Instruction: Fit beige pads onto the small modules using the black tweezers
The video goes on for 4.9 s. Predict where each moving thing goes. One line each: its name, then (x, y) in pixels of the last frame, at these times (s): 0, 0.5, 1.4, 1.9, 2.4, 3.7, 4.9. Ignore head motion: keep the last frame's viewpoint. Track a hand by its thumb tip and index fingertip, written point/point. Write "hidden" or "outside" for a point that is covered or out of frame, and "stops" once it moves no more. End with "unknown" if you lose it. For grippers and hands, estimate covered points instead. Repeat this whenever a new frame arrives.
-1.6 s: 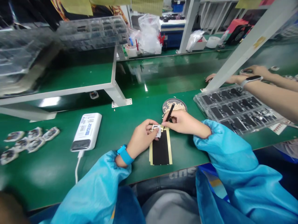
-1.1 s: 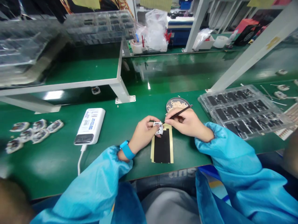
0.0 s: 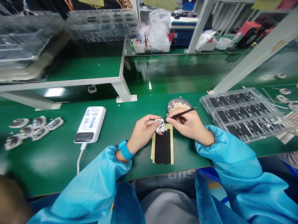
black tweezers: (183, 113) (180, 111) hidden hidden (173, 113) (173, 114) (174, 122)
small white module housing: (160, 126) (157, 122) (155, 123) (160, 130) (162, 134) (160, 119) (161, 123)
small circuit board: hidden hidden (250, 93) (237, 90) (163, 120) (161, 118) (161, 121)
left hand: (163, 122)/(161, 119) (159, 117)/(159, 114) (162, 122)/(157, 118) (166, 125)/(162, 125) (166, 126)/(164, 131) (162, 123)/(161, 113) (161, 122)/(161, 114)
right hand: (169, 121)/(168, 118) (168, 119)/(169, 117) (248, 95)/(251, 95) (235, 90)/(237, 93) (165, 116)/(160, 115) (165, 120)/(167, 125) (165, 128)/(163, 119)

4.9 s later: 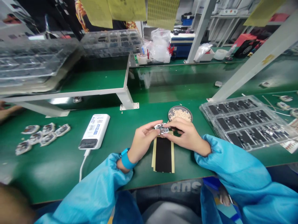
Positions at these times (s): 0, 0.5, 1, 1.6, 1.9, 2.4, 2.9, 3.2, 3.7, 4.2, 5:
black tweezers: (174, 129) (174, 129) (175, 130) (176, 131) (177, 128) (173, 125) (173, 121) (173, 119) (172, 118) (172, 117) (173, 123)
small white module housing: (162, 130) (163, 129) (163, 129) (162, 128) (162, 127) (162, 128) (161, 124) (161, 121) (161, 124) (162, 123) (162, 126)
small circuit board: (162, 129) (163, 129) (163, 128) (162, 128) (162, 127) (162, 127) (161, 123) (161, 121) (161, 124) (162, 123) (162, 126)
left hand: (162, 129)/(162, 121) (166, 135)/(164, 123) (165, 135)/(164, 122) (163, 133)/(163, 121) (164, 133)/(163, 121) (164, 131)/(163, 122) (163, 128)/(162, 123) (161, 126)/(161, 121) (163, 128)/(163, 121) (163, 127)/(163, 122) (162, 129)/(162, 124)
right hand: (166, 136)/(164, 126) (170, 131)/(166, 127) (170, 134)/(165, 128) (169, 133)/(164, 128) (167, 132)/(167, 121) (161, 133)/(164, 129) (161, 127)/(168, 126) (160, 124)/(164, 124) (158, 126)/(166, 125) (158, 125)/(167, 124) (161, 135)/(163, 128)

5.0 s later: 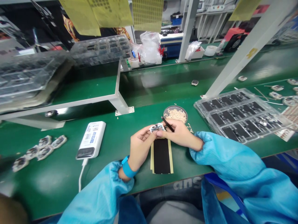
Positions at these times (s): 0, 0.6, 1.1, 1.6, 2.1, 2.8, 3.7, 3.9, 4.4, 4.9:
black tweezers: (168, 124) (169, 125) (188, 139) (222, 152) (211, 149) (210, 157) (191, 140) (190, 139) hidden hidden
small white module housing: (157, 128) (157, 129) (180, 147) (183, 147) (182, 146) (182, 146) (179, 146) (180, 146) stops
small circuit board: (157, 128) (157, 129) (180, 147) (183, 147) (182, 146) (182, 146) (179, 146) (180, 146) stops
left hand: (157, 132)/(157, 126) (158, 130)/(159, 128) (171, 150)/(170, 136) (183, 163)/(188, 149) (181, 157)/(186, 147) (181, 155)/(187, 146) (175, 154)/(182, 146) (176, 154)/(183, 147) (176, 156)/(183, 146) (178, 156)/(185, 146)
right hand: (157, 137)/(159, 130) (160, 133)/(162, 130) (184, 141)/(187, 144) (218, 147)/(212, 152) (203, 150)/(202, 149) (207, 159)/(205, 157) (185, 146)/(192, 146) (187, 146)/(191, 146) (188, 145)/(188, 146) (188, 146)/(189, 144)

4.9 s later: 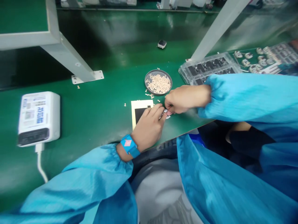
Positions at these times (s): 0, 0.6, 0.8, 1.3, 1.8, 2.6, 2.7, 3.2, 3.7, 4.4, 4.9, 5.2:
black tweezers: hidden (184, 85) (184, 92) (149, 82) (152, 89) (157, 79) (156, 84) (149, 92) (151, 88) (158, 75) (170, 66) (162, 70)
small white module housing: (165, 114) (163, 113) (163, 114) (141, 99) (142, 101) (141, 100) (142, 101) (142, 102) (143, 101) (140, 98) (118, 63) (107, 60)
small white module housing: (162, 44) (162, 44) (162, 44) (162, 44) (162, 44) (162, 44) (162, 44) (162, 44) (162, 44) (162, 44) (162, 44) (142, 39)
small circuit board: (165, 114) (163, 113) (163, 114) (141, 99) (142, 101) (141, 100) (142, 101) (142, 102) (143, 101) (140, 98) (118, 63) (107, 60)
left hand: (162, 123)/(168, 113) (164, 120)/(163, 109) (163, 119)/(163, 109) (139, 101)/(138, 88) (140, 101)/(140, 89) (140, 102)/(140, 90) (141, 103)/(141, 91) (142, 103)/(141, 92) (142, 103)/(141, 92) (139, 101)/(136, 90) (130, 59)/(117, 43) (144, 50)/(139, 43)
right hand: (172, 112)/(172, 112) (182, 91)/(180, 93) (180, 95)/(178, 99) (141, 94)/(141, 89) (146, 97)/(143, 92) (149, 86)/(148, 83) (147, 91)/(146, 86) (145, 97)/(143, 94) (145, 95)/(144, 89) (155, 78)/(154, 78) (164, 63)/(164, 80) (156, 69)/(154, 78)

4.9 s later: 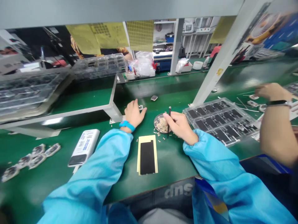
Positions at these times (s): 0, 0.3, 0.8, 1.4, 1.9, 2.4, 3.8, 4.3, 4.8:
black tweezers: (170, 116) (165, 117) (159, 127) (159, 129) (161, 126) (165, 131) (159, 136) stops
small white module housing: (140, 108) (132, 107) stops
small white module housing: (154, 98) (154, 98) (138, 130) (142, 143) (137, 144) (141, 145) (141, 143) stops
small circuit board: (140, 108) (132, 107) (132, 107) (132, 107) (132, 107) (132, 107) (132, 107) (132, 107) hidden
left hand: (147, 108)/(140, 100) (157, 101)/(155, 97) (143, 127)/(145, 125) (147, 142)/(147, 139) (145, 141)/(145, 137) stops
right hand: (165, 115)/(167, 124) (160, 119)/(160, 122) (154, 133)/(155, 130) (153, 135)/(155, 132) (154, 130)/(157, 129) (157, 137)/(156, 134) (153, 141)/(150, 139) stops

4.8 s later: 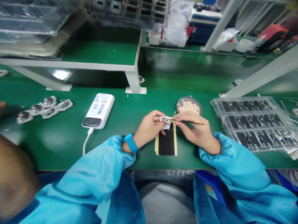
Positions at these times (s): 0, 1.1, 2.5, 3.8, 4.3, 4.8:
black tweezers: (187, 121) (193, 121) hidden (173, 110) (176, 113) (173, 110)
small white module housing: (165, 122) (163, 119) (167, 132) hidden (161, 115) (162, 112)
small circuit board: hidden hidden (284, 129) (163, 112) stops
left hand: (168, 121)/(165, 118) (165, 114)/(165, 110) (176, 132)/(170, 127) unknown
right hand: (177, 125)/(175, 121) (178, 125)/(179, 120) (275, 135)/(275, 130) (168, 119)/(166, 114) (168, 117)/(169, 119) (166, 115)/(167, 120)

